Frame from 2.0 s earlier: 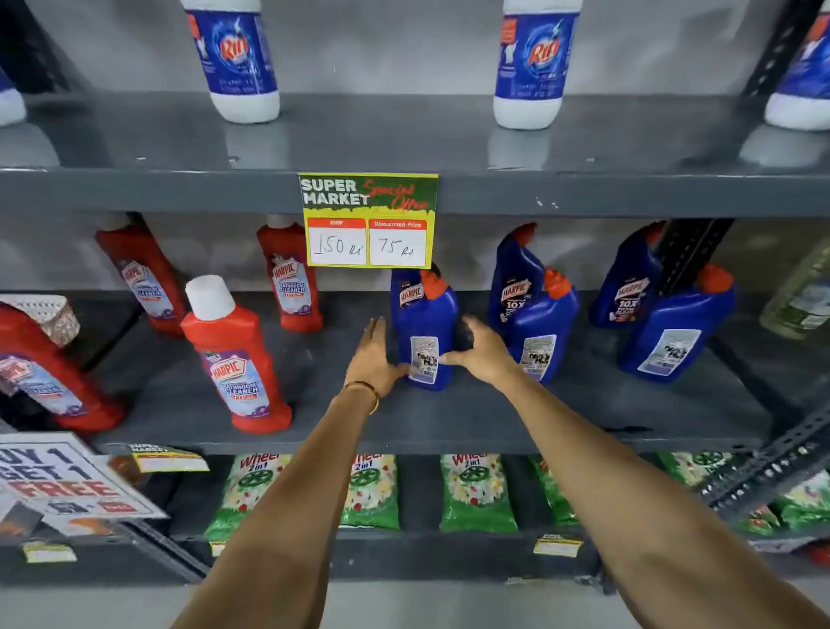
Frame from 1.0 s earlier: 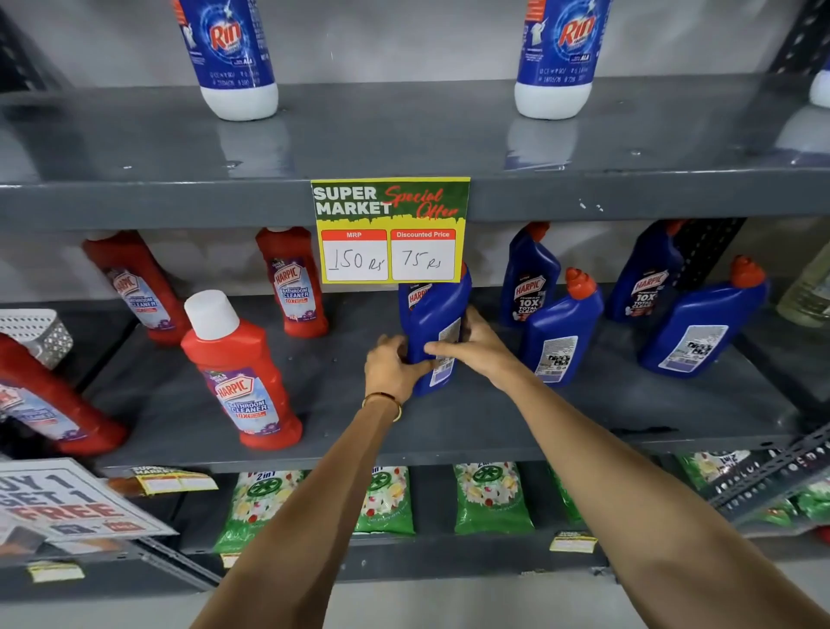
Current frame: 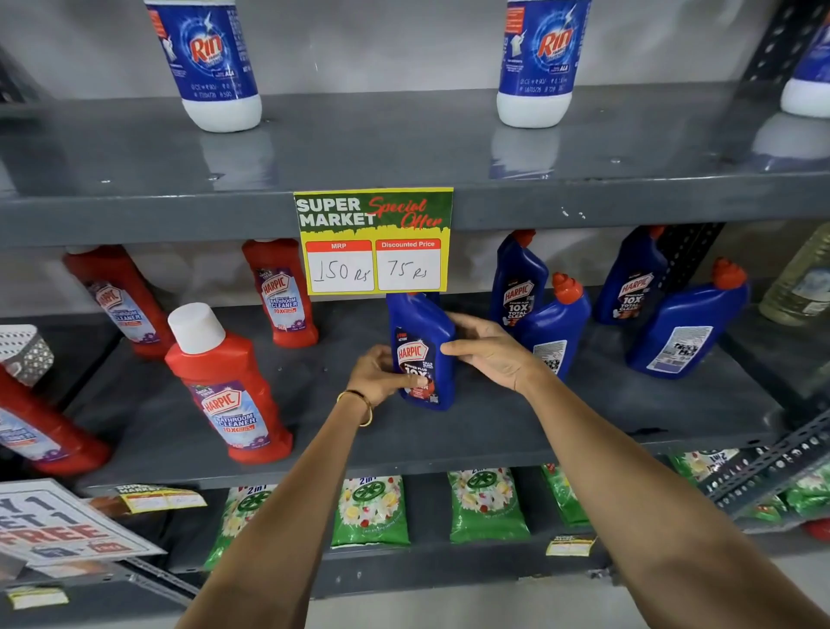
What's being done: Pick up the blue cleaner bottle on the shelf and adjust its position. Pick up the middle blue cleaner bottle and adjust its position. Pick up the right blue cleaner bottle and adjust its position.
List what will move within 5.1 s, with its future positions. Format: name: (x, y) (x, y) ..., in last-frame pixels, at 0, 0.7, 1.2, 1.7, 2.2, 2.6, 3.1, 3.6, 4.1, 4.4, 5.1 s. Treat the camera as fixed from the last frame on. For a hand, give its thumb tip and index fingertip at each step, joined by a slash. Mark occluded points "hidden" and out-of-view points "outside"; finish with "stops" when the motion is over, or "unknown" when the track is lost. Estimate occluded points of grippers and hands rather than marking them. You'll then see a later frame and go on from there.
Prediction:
blue Harpic cleaner bottle: (552, 331) (552, 331) (552, 331) (551, 336) (569, 320) (591, 334) (568, 329) (556, 338) stops
left hand: (423, 382)/(404, 357) (434, 400)/(396, 403) (520, 390)/(485, 367) (544, 377)/(513, 354) (573, 360)/(536, 356) (558, 386)/(557, 357) (583, 372)/(533, 351) (577, 381)/(524, 367) (594, 408)/(552, 401) (663, 398)/(612, 378) (683, 359)/(650, 331)
right hand: (441, 354)/(430, 319) (469, 374)/(476, 346) (562, 383)/(574, 368) (556, 357)/(565, 342) (543, 345)/(548, 312) (593, 344)/(573, 318) (587, 328)/(569, 305) (580, 338)/(567, 316) (641, 358)/(650, 344) (702, 359)/(722, 348) (692, 342)/(690, 329)

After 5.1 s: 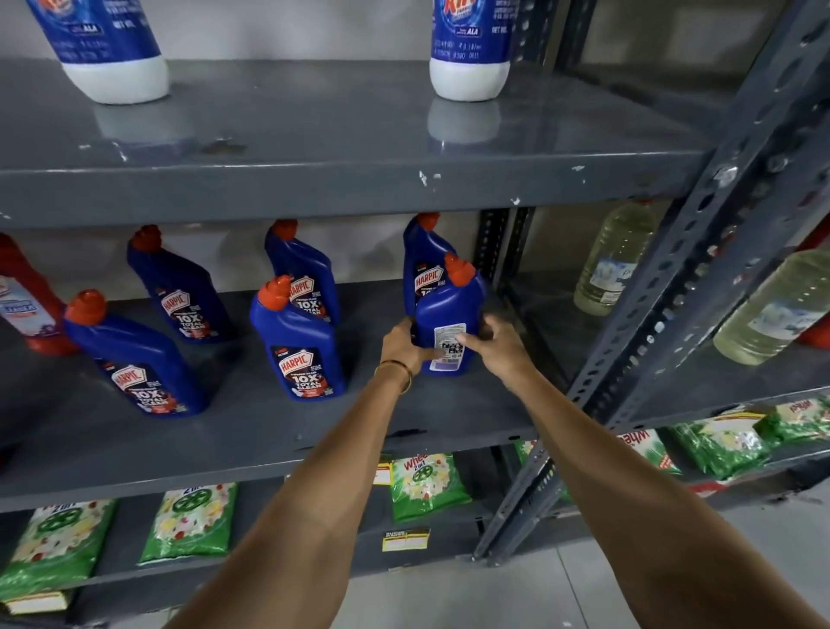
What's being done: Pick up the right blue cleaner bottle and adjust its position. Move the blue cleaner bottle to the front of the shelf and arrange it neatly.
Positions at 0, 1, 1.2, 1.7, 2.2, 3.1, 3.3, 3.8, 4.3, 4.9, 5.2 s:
blue Harpic cleaner bottle: (449, 320) (461, 323) (453, 317) (440, 317) (444, 318) (459, 359) (462, 365) stops
left hand: (445, 356)/(425, 327) (445, 373)/(455, 347) (456, 369)/(451, 345) (445, 359)/(418, 343) (435, 368)/(422, 354) (447, 411)/(431, 401) (449, 420)/(432, 404) (449, 421)/(432, 405) (364, 432)/(349, 410) (277, 410)/(258, 393) (289, 392)/(273, 371)
right hand: (455, 339)/(463, 325) (459, 330)/(449, 294) (462, 319)/(460, 289) (468, 315)/(462, 292) (451, 364)/(453, 353) (470, 402)/(474, 397) (473, 409)/(474, 405) (474, 412)/(477, 403) (465, 436)/(481, 432) (330, 404)/(356, 388) (324, 389)/(347, 358)

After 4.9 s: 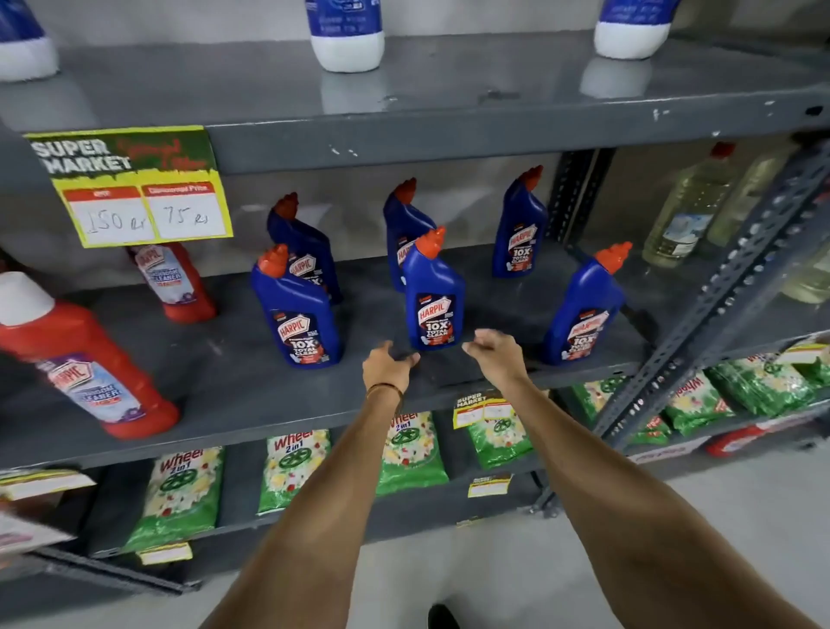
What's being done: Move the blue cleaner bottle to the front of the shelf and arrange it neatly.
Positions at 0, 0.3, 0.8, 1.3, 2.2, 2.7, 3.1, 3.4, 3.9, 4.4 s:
blue Harpic cleaner bottle: (296, 313) (296, 313) (296, 313) (296, 313) (296, 313) (296, 313) (296, 311) (296, 322) (293, 344) (292, 348)
blue Harpic cleaner bottle: (433, 296) (431, 291) (434, 307) (441, 326) stops
left hand: (416, 352)/(388, 342) (421, 338)/(397, 323) (423, 350)/(410, 347) (430, 370)/(415, 360) (322, 395)/(318, 389) (281, 371)/(268, 356) (295, 356)/(289, 345) (289, 363)/(283, 358) (282, 388)/(278, 379) (281, 394)/(275, 387)
right hand: (462, 345)/(475, 333) (447, 335)/(459, 310) (457, 340)/(457, 330) (463, 359)/(464, 350) (417, 404)/(410, 397) (334, 362)/(351, 350) (328, 343)/(342, 331) (331, 352)/(344, 343) (327, 376)/(343, 365) (327, 383)/(336, 372)

